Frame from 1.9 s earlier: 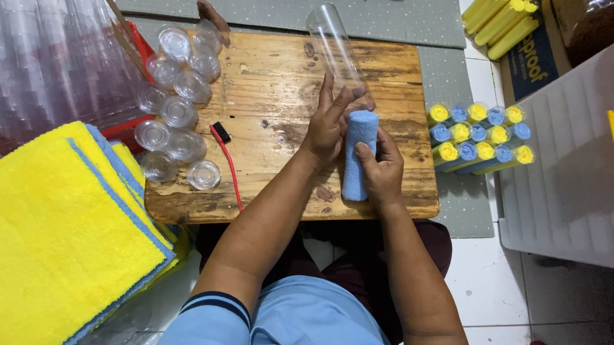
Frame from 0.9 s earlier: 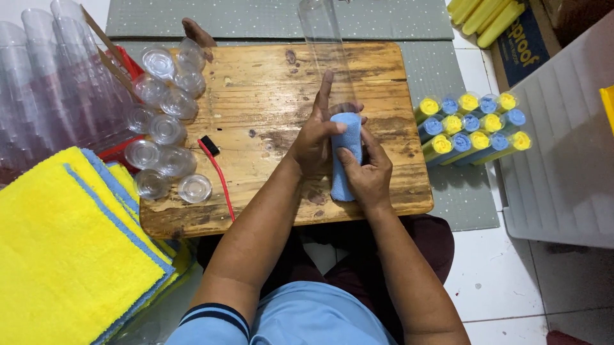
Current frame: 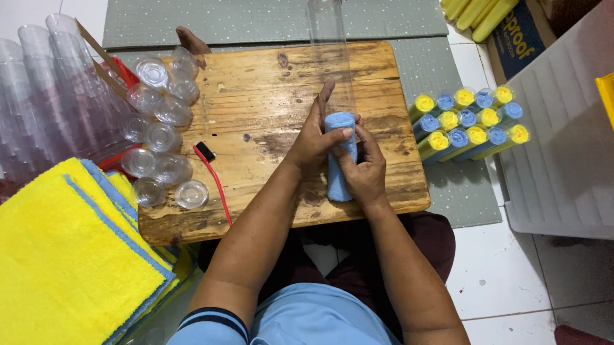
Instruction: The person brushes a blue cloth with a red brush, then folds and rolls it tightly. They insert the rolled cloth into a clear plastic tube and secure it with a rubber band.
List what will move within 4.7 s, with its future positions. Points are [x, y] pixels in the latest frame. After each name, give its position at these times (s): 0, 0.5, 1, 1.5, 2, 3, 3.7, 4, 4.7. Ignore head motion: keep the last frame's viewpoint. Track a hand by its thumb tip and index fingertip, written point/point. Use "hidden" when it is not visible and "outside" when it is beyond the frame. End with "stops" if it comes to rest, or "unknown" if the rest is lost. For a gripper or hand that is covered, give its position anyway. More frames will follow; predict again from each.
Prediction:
rolled blue cloth: [341, 156] [340, 156] [338, 156] [336, 156] [334, 152] [324, 136] stops
clear plastic tube: [332, 56] [329, 56] [332, 55] [326, 56] [315, 56] [289, 61] [293, 67] [292, 64] [298, 70]
left hand: [352, 133]/[331, 78] [351, 128]/[322, 78] [350, 127]/[323, 79] [341, 115]/[335, 90] [342, 112]/[326, 86] [315, 97]/[309, 87] [305, 90]/[313, 88] [311, 90]/[310, 91] [307, 92]/[319, 103]
right hand: [334, 146]/[350, 122] [336, 145]/[347, 123] [335, 144]/[347, 121] [330, 150]/[343, 130] [332, 151]/[340, 138] [326, 161]/[338, 128] [311, 165]/[340, 125] [327, 164]/[342, 126] [324, 159]/[339, 129]

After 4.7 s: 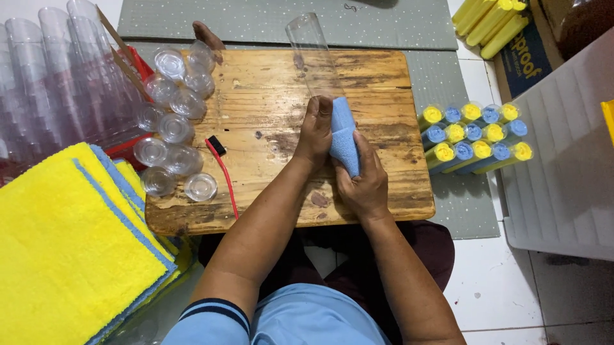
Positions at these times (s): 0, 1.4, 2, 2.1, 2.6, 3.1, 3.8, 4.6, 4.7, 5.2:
rolled blue cloth: [343, 140] [342, 141] [342, 144] [342, 141] [331, 143] [330, 146] [335, 144] [332, 139] [332, 138] [338, 140]
clear plastic tube: [321, 75] [315, 82] [311, 85] [313, 81] [302, 87] [304, 89] [311, 85] [306, 86] [307, 85] [313, 86]
left hand: [329, 96]/[338, 108] [328, 94]/[330, 90] [316, 91]/[326, 92] [312, 92]/[329, 92] [303, 100]/[323, 88] [301, 107]/[330, 100] [302, 91]/[319, 85] [307, 89]/[316, 90] [305, 90]/[317, 89] [315, 92]/[324, 85]
right hand: [337, 163]/[354, 135] [335, 166]/[355, 133] [340, 160]/[359, 133] [339, 162]/[360, 130] [323, 169]/[346, 134] [324, 173]/[344, 138] [334, 163]/[347, 135] [321, 168]/[349, 131] [327, 167]/[348, 134] [327, 167]/[349, 136]

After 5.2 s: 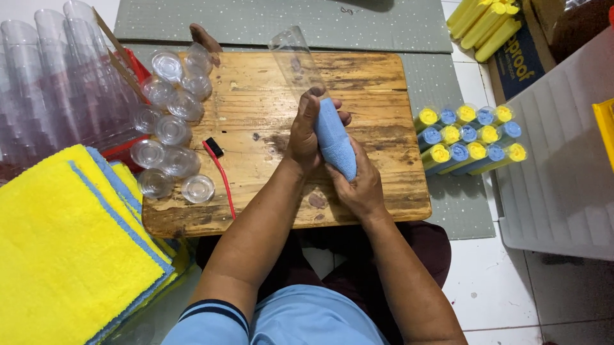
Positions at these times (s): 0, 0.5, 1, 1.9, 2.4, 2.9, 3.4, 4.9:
rolled blue cloth: [335, 140] [341, 144] [339, 137] [360, 135] [354, 126] [340, 128] [330, 133] [329, 127]
clear plastic tube: [310, 86] [320, 91] [317, 86] [351, 77] [339, 73] [323, 81] [311, 93] [296, 92]
left hand: [312, 92]/[321, 86] [325, 101]/[330, 93] [331, 101]/[323, 92] [352, 154]/[354, 108] [351, 141]/[341, 100] [347, 117]/[341, 109] [327, 98]/[319, 94] [312, 95]/[313, 99]
right hand: [325, 168]/[346, 136] [334, 165]/[342, 158] [333, 165]/[354, 132] [362, 154]/[383, 130] [347, 156]/[370, 129] [338, 161]/[340, 141] [335, 165]/[336, 148] [340, 156]/[349, 149]

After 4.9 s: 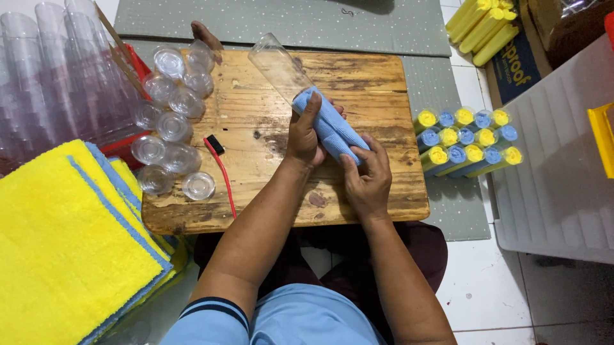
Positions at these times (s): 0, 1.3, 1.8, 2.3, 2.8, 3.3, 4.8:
rolled blue cloth: [331, 127] [338, 133] [346, 134] [335, 128] [341, 130] [342, 134] [339, 137]
clear plastic tube: [299, 91] [316, 95] [326, 93] [311, 92] [323, 91] [327, 91] [327, 99]
left hand: [316, 94]/[316, 98] [333, 102]/[328, 106] [342, 108]/[339, 110] [329, 98]/[328, 103] [347, 113]/[348, 103] [357, 120]/[350, 106] [340, 109]/[349, 98]
right hand: [342, 155]/[351, 149] [344, 159]/[352, 150] [356, 156]/[365, 142] [331, 159]/[352, 140] [349, 157]/[356, 145] [352, 154]/[360, 150] [353, 154]/[355, 144]

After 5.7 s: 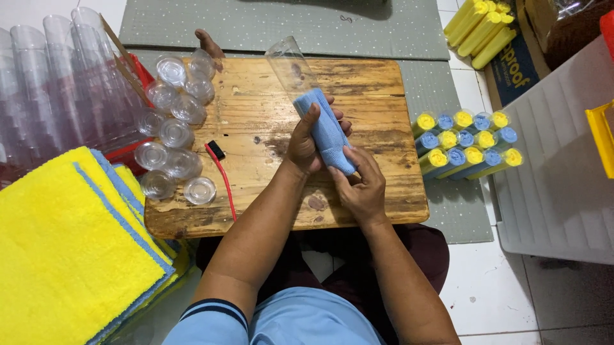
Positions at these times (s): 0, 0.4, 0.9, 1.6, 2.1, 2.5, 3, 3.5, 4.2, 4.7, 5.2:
clear plastic tube: [307, 96] [322, 99] [313, 100] [304, 98] [304, 98] [305, 99] [323, 104] [309, 111] [316, 111] [305, 114] [307, 116]
left hand: [314, 102]/[328, 97] [334, 112]/[343, 106] [324, 109]/[333, 100] [317, 111]/[323, 98] [316, 112]/[322, 99] [313, 110]/[323, 99] [339, 115]/[342, 107] [306, 100]/[318, 89] [313, 103]/[330, 94] [287, 93]/[307, 85] [284, 98]/[306, 88]
right hand: [331, 167]/[345, 145] [343, 163]/[353, 144] [350, 159]/[346, 143] [324, 169]/[346, 145] [330, 168]/[343, 150] [340, 166]/[344, 148] [345, 161]/[354, 146] [338, 166]/[347, 149] [340, 168]/[353, 160] [328, 175]/[341, 164] [335, 166]/[347, 145]

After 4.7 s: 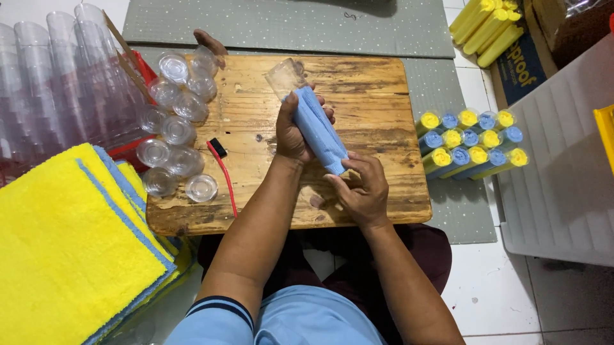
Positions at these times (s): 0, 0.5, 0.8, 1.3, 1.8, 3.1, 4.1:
rolled blue cloth: [319, 130] [320, 130] [318, 128] [322, 132] [316, 131] [324, 136] [329, 138]
clear plastic tube: [308, 113] [309, 114] [306, 115] [310, 116] [304, 117] [324, 122] [330, 128]
left hand: [290, 92]/[310, 83] [287, 96]/[309, 87] [282, 96]/[304, 86] [285, 98]/[308, 89] [277, 98]/[302, 87] [312, 89]/[337, 100] [327, 93]/[343, 114]
right hand: [330, 174]/[343, 163] [338, 165]/[350, 144] [340, 166]/[351, 154] [346, 163]/[356, 155] [339, 167]/[342, 161] [326, 181]/[332, 165] [321, 185]/[323, 164]

